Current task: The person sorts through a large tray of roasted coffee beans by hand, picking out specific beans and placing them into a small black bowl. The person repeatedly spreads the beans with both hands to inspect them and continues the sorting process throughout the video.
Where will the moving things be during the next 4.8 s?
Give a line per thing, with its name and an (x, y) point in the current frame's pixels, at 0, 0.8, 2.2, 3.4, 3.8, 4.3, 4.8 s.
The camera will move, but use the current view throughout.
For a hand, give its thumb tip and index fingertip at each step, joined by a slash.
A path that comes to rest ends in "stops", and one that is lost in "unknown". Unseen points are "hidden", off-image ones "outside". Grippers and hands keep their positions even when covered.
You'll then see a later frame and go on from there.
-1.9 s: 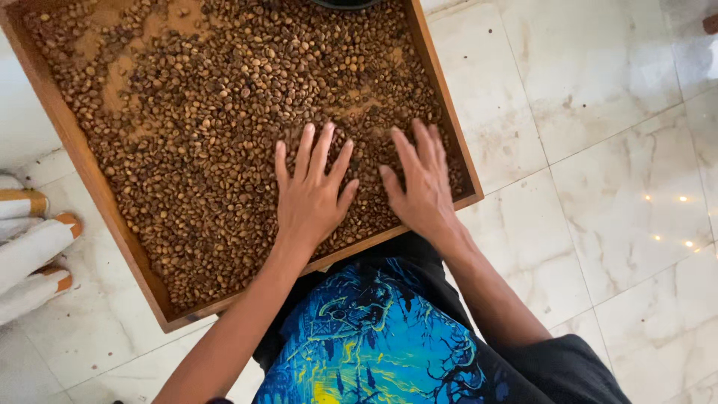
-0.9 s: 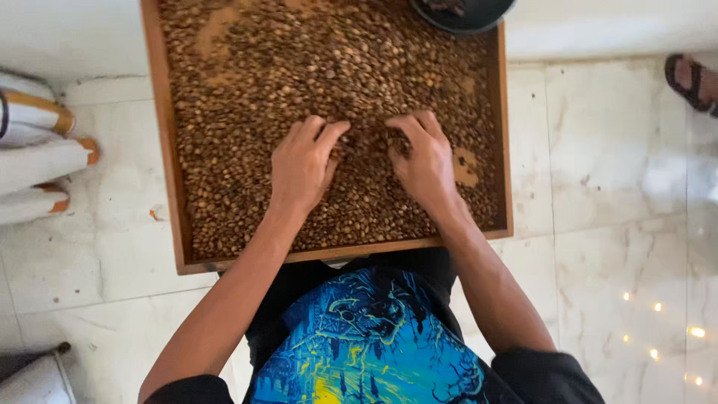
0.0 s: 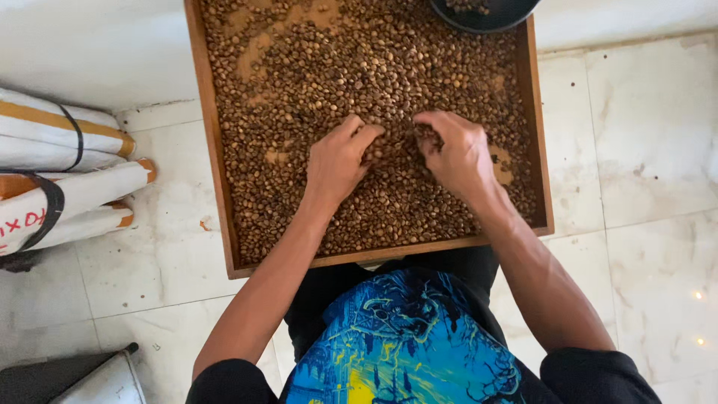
left hand: (370, 157)/(378, 135) (377, 120)/(364, 81) (365, 181)/(340, 137) (338, 155)/(310, 122) (366, 163)/(338, 118) (370, 183)/(361, 140) (396, 149)/(377, 97)
right hand: (425, 141)/(413, 120) (379, 177)/(373, 158) (388, 190)/(379, 167) (384, 178)/(386, 131) (368, 170)/(379, 120) (368, 188)/(361, 145) (407, 170)/(425, 119)

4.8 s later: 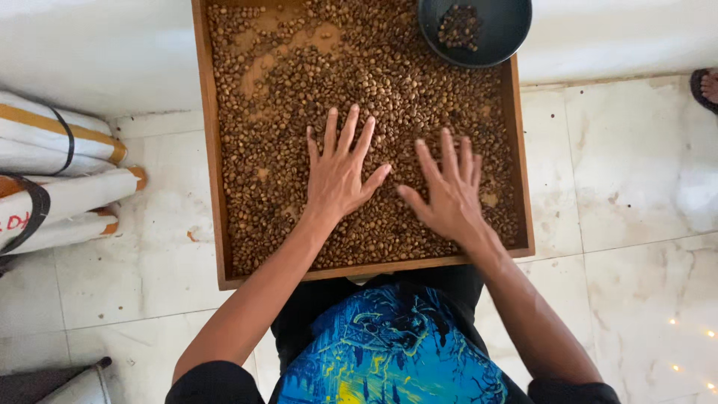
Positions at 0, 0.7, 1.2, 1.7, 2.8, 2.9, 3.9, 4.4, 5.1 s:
left hand: (389, 167)/(373, 118) (399, 178)/(380, 126) (402, 131)/(385, 85) (399, 169)/(391, 127) (267, 178)/(278, 165) (261, 177)/(271, 166) (281, 161)/(285, 149) (332, 126)/(331, 120) (345, 164)/(351, 154)
right hand: (400, 187)/(417, 140) (397, 192)/(398, 154) (407, 145)/(422, 104) (394, 189)/(401, 145) (361, 181)/(336, 171) (353, 177)/(329, 167) (370, 156)/(361, 151) (391, 160)/(390, 152) (385, 185)/(381, 175)

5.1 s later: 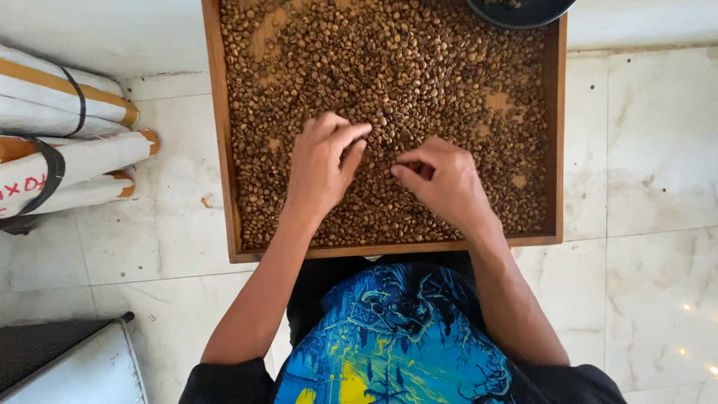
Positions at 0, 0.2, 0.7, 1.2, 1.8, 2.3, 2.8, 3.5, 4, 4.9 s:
small handful of coffee beans: hidden hidden hidden hidden (376, 215) hidden hidden hidden (465, 84) hidden
left hand: (362, 141)/(368, 130) (379, 170)/(383, 164) (396, 178)/(391, 173) (380, 182)/(378, 179) (383, 213)/(381, 203) (401, 207)/(405, 203) (388, 198)/(395, 194) (390, 198)/(396, 190) (461, 85)/(467, 60) (362, 164)/(364, 143)
right hand: (404, 165)/(400, 155) (427, 151)/(426, 146) (433, 175)/(431, 169) (418, 195)/(414, 186) (397, 188)/(377, 198) (435, 206)/(430, 199) (418, 220)/(416, 208) (415, 215)/(419, 209) (476, 111)/(478, 81) (370, 175)/(373, 148)

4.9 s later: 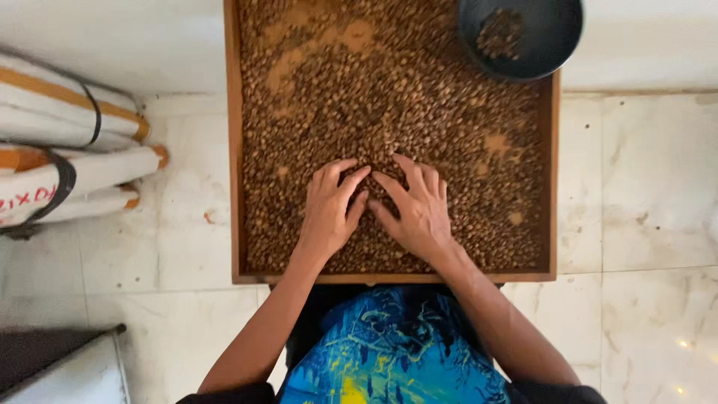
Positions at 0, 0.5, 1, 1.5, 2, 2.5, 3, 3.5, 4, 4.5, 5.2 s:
pile of roasted coffee beans: (390, 140) (386, 141) (388, 137) (407, 145) (405, 146) (409, 148) (391, 146) (392, 147) (389, 141) stops
left hand: (366, 191)/(369, 171) (361, 225)/(352, 189) (390, 219)/(383, 173) (398, 204)/(409, 187) (443, 195)/(445, 183) (488, 199)/(474, 185) (471, 188)/(475, 174) (379, 179)/(371, 148) (367, 187)/(376, 178) (298, 185)/(305, 174) (238, 178)/(245, 167)
right hand: (372, 202)/(377, 176) (373, 203)/(366, 183) (414, 196)/(405, 172) (449, 206)/(462, 180) (475, 211)/(471, 191) (539, 207)/(544, 182) (493, 197)/(495, 178) (404, 195)/(411, 169) (400, 191)/(395, 179) (347, 193)/(338, 178) (287, 148)/(282, 136)

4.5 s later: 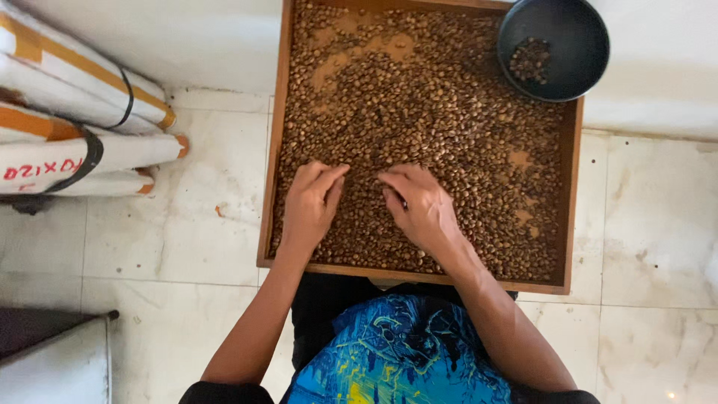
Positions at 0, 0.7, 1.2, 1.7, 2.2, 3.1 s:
left hand: (341, 177)/(347, 168) (286, 164)/(293, 155) (271, 169)/(278, 159) (312, 200)/(313, 193) (330, 198)/(324, 198) (431, 187)/(432, 168)
right hand: (385, 190)/(378, 175) (332, 142)/(329, 131) (319, 163)/(326, 159) (339, 173)/(333, 170) (386, 181)/(385, 176) (455, 189)/(456, 174)

